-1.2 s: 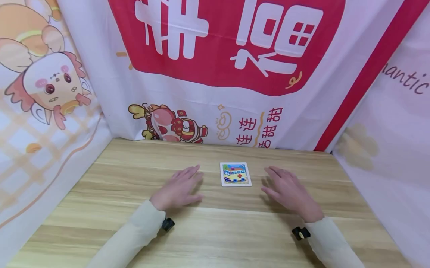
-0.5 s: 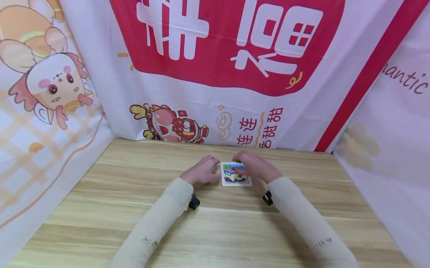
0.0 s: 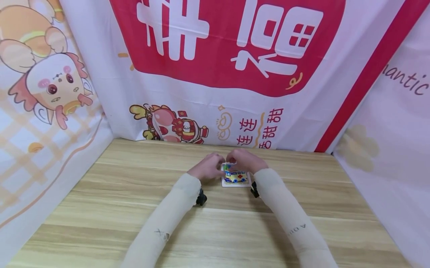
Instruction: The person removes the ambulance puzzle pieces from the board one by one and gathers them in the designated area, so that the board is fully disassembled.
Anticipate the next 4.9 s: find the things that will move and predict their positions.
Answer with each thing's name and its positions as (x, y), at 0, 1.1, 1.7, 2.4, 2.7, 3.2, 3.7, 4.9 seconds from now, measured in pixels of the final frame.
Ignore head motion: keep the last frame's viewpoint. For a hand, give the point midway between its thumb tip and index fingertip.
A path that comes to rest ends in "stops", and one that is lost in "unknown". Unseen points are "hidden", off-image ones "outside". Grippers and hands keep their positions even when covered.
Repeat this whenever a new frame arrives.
green puzzle piece: (226, 167) (226, 167) (227, 168) (226, 167) (226, 166) (226, 166) (227, 167) (264, 172)
right hand: (225, 167) (224, 169) (224, 168) (225, 166) (225, 166) (224, 166) (225, 163) (262, 167)

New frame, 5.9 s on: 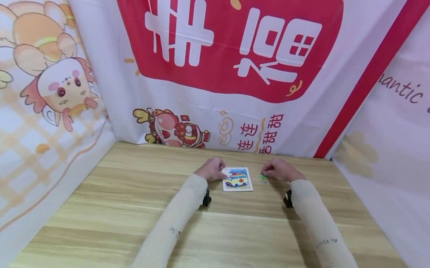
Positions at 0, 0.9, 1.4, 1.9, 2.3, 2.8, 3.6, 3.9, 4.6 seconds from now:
right hand: (259, 173) (234, 172) (231, 173) (232, 173) stops

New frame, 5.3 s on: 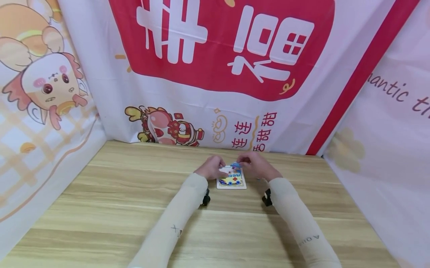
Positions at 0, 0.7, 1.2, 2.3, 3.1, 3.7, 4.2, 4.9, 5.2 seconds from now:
blue and red puzzle piece: (236, 166) (272, 172) (272, 176) (270, 175) hidden hidden hidden hidden hidden
right hand: (235, 164) (271, 169) (271, 173) (266, 172) (235, 170) (235, 172) (235, 172) (236, 167) (238, 165)

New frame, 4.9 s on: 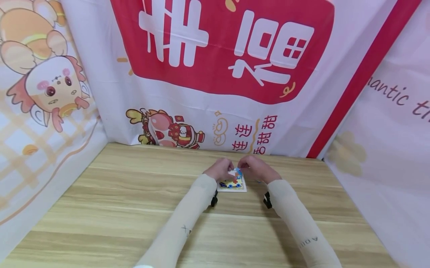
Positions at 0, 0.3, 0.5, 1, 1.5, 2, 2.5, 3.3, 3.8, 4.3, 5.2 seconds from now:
light blue corner puzzle piece: (239, 172) (240, 171) (246, 170) (273, 170) (288, 176) (284, 180) stops
left hand: (231, 175) (232, 175) (231, 174) (231, 174) (231, 175) (231, 174) (232, 175) (225, 171) (216, 177) stops
right hand: (236, 169) (239, 167) (245, 166) (271, 166) (284, 172) (281, 176) (280, 177) (249, 177) (226, 179) stops

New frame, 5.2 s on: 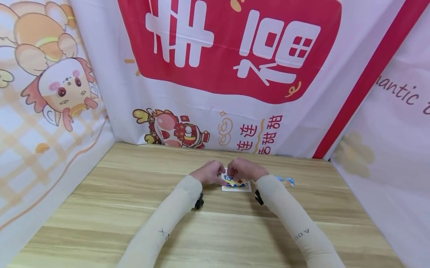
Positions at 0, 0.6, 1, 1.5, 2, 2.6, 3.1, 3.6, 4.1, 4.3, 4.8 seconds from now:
ambulance windshield puzzle piece: (228, 178) (228, 177) (229, 177) (235, 176) (261, 184) (268, 193) stops
right hand: (228, 178) (228, 177) (228, 174) (235, 173) (260, 180) (267, 188) (265, 188) (258, 182) (239, 175) (237, 174) (235, 177)

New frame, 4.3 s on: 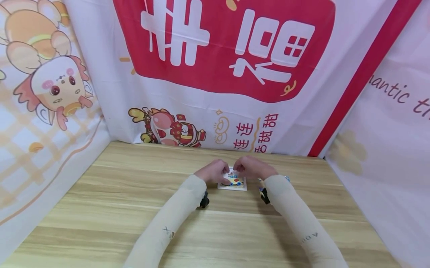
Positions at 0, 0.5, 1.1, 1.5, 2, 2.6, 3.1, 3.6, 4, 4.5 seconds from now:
yellow and blue center puzzle piece: (232, 177) (231, 177) (232, 177) (232, 176) (233, 174) (260, 175) (284, 191) (278, 191) stops
right hand: (233, 172) (232, 176) (231, 175) (231, 173) (232, 170) (258, 170) (281, 183) (274, 186) (272, 186) (270, 184)

